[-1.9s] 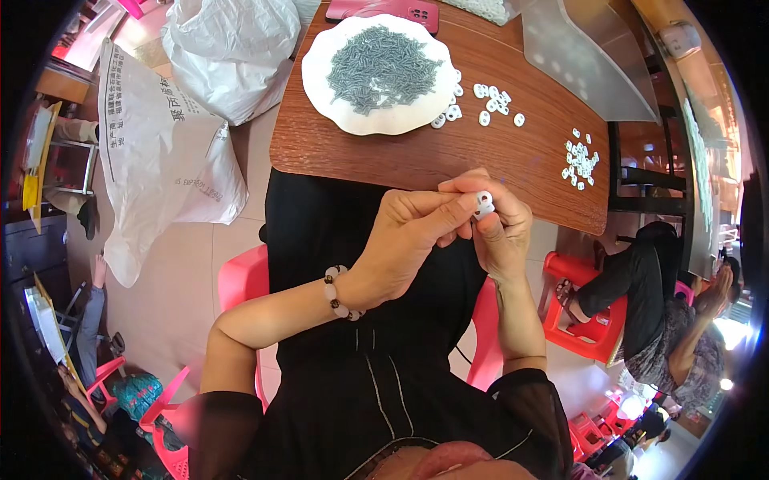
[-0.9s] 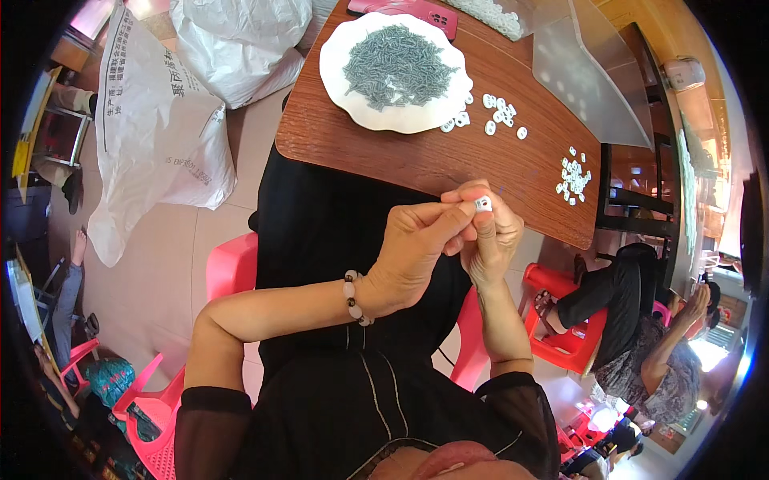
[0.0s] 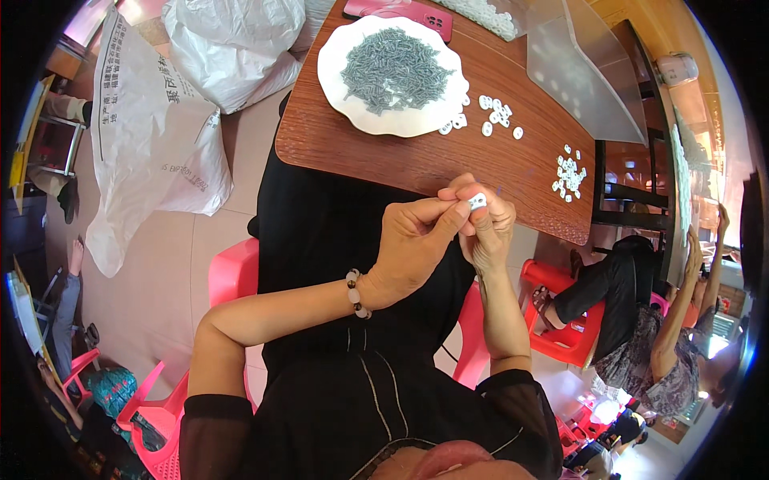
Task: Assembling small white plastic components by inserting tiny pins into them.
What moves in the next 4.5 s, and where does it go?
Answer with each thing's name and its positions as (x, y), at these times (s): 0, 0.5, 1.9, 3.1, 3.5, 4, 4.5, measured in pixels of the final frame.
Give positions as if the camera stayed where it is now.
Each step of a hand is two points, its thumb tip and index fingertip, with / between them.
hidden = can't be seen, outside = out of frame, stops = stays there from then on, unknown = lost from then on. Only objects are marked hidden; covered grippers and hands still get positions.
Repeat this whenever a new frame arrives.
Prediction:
white oval assembled cord lock: (477, 202) (488, 187) hidden hidden hidden hidden hidden
clear plastic bin of white oval shells: (483, 13) (483, 13) (483, 13) outside outside outside outside
left hand: (463, 208)/(472, 220) (451, 196)/(465, 210) (446, 183)/(454, 207) outside outside outside outside
right hand: (484, 214)/(456, 193) (491, 193)/(472, 172) (530, 96)/(534, 93) (539, 4)/(510, 22) (520, 6)/(499, 27) outside outside

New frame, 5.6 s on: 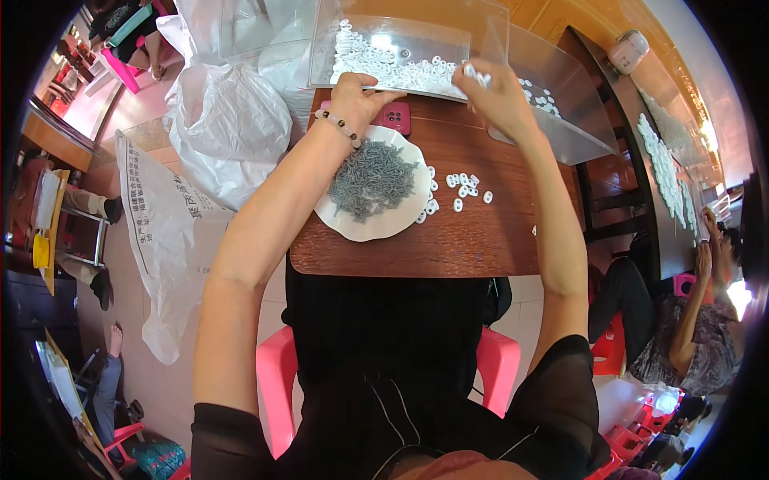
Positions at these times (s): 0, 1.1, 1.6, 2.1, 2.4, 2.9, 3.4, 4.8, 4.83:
handful of white oval shells: (475, 78) (455, 175) stops
right hand: (458, 78)/(458, 86) (438, 187)/(444, 160) (475, 157)/(457, 146) (479, 153)/(468, 131) (460, 183)/(447, 166) (469, 171)/(454, 155) (454, 84)/(461, 92) (388, 66)/(402, 64) (391, 62)/(403, 62)

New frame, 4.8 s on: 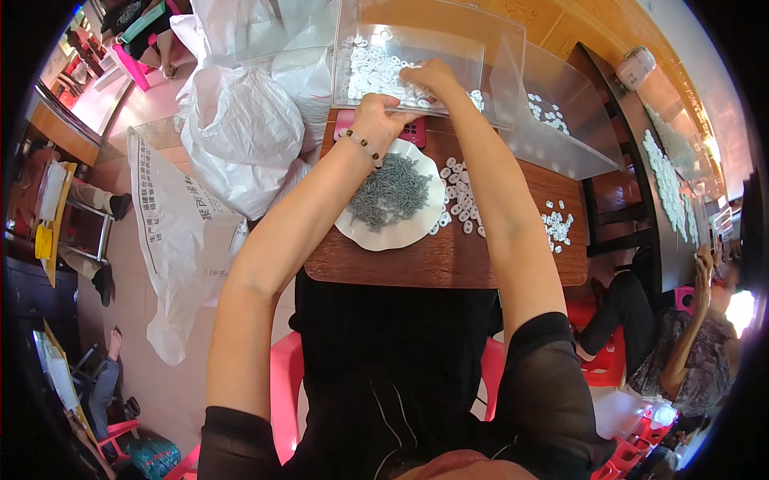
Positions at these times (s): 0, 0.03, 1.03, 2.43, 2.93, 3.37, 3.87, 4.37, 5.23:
handful of white oval shells: (415, 86) (418, 87) (507, 159) (476, 189) (468, 192) (468, 192) hidden hidden hidden
left hand: (393, 99)/(397, 98) (394, 99)/(398, 97) (399, 79)/(409, 92) (396, 50)/(395, 74) (396, 42)/(384, 72) (382, 76)/(384, 83) (407, 291)/(416, 289) (421, 309)/(425, 307) (421, 313)/(423, 310)
right hand: (403, 77)/(417, 76) (407, 73)/(418, 74) (488, 144)/(484, 145) (490, 158)/(468, 155) (484, 169)/(463, 157) (474, 181)/(465, 166) (514, 177)/(511, 172) (518, 180)/(511, 163) (477, 251)/(478, 243)

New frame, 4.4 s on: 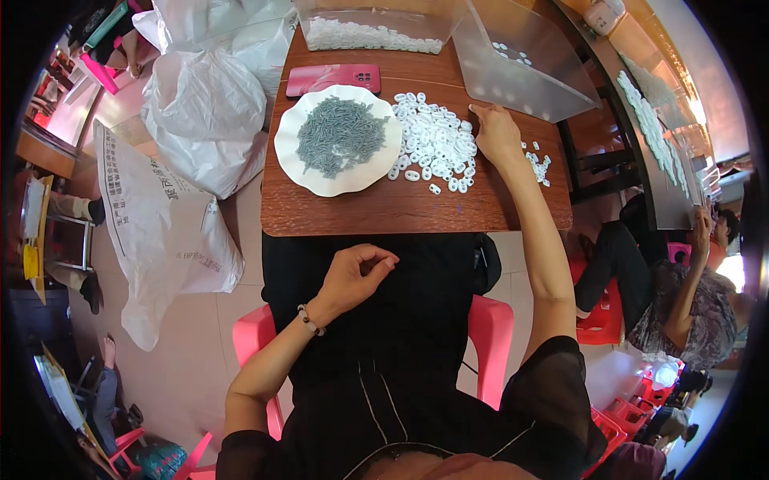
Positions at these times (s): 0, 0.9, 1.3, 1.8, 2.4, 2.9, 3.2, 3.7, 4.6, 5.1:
small white plastic insert: (434, 188) (433, 188) (425, 186) (400, 267) (411, 263) (407, 259) (413, 256) (422, 243) (435, 230) (434, 228)
pinch of tiny gray metal springs: hidden hidden hidden hidden hidden hidden hidden hidden (371, 113) (340, 119)
left hand: (390, 262)/(394, 260) (390, 267)/(392, 263) (386, 259)/(390, 258) (394, 261)/(397, 262) (400, 267)/(408, 269) (402, 259)/(403, 266) (409, 252)/(406, 260) (419, 245)/(412, 246) (380, 114)/(375, 108) (355, 124)/(350, 123)
right hand: (484, 123)/(475, 105) (443, 192)/(443, 183) (434, 189)/(435, 187) (413, 269)/(409, 261) (418, 270)/(419, 252) (421, 265)/(423, 263) (425, 257)/(425, 255) (427, 249)/(427, 245) (439, 234)/(441, 236) (438, 232)/(442, 233)

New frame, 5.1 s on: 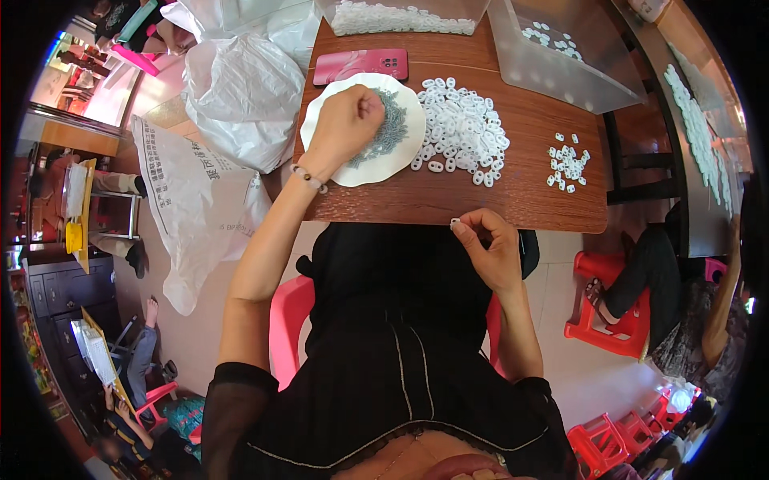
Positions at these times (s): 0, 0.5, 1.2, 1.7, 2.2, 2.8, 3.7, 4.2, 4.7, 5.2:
small white plastic insert: (454, 222) (434, 180) (451, 200) (453, 207) (453, 209) (455, 211) stops
pinch of tiny gray metal springs: (365, 108) (372, 133) (441, 196) (445, 204) (448, 208) (450, 208) (449, 213) (449, 212) (443, 203) (453, 209)
left hand: (380, 113)/(376, 111) (364, 130)/(374, 128) (431, 191)/(439, 195) (436, 200)/(442, 206) (443, 208)/(446, 208) (444, 206)/(448, 208) (443, 211)/(448, 211) (443, 210)/(448, 210) (436, 200)/(451, 208) (448, 207)/(454, 208)
right hand: (458, 226)/(462, 227) (437, 185)/(440, 188) (457, 202)/(456, 208) (458, 210)/(458, 216) (457, 211)/(460, 221) (459, 212)/(461, 223) (459, 215)/(462, 226) (459, 213)/(461, 224) (469, 209)/(468, 219) (464, 212)/(466, 222)

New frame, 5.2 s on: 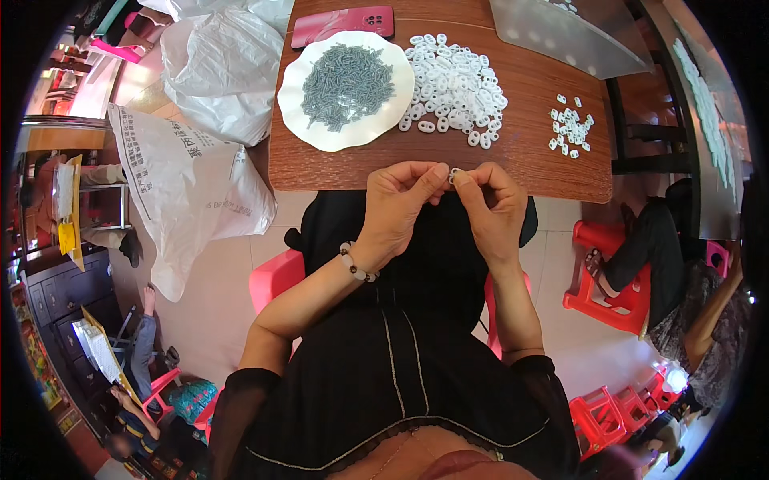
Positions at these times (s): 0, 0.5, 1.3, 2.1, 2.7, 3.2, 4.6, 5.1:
small white plastic insert: (455, 175) (458, 173) (492, 181) (504, 184) (501, 182) (500, 180) (505, 182) (482, 190)
pinch of tiny gray metal springs: (447, 172) (450, 169) (482, 177) (496, 181) (493, 177) (492, 177) (499, 179) hidden
left hand: (442, 169)/(449, 171) (440, 164)/(452, 172) (454, 159)/(452, 147) (476, 153)/(477, 129) (481, 154)/(482, 138) (481, 164)/(483, 144) (489, 200)/(489, 192) (471, 193)/(473, 194)
right hand: (460, 176)/(462, 186) (462, 174)/(462, 184) (495, 182)/(493, 191) (508, 186)/(505, 195) (505, 183)/(502, 192) (504, 181)/(502, 191) (515, 183)/(505, 187) (489, 192)/(481, 197)

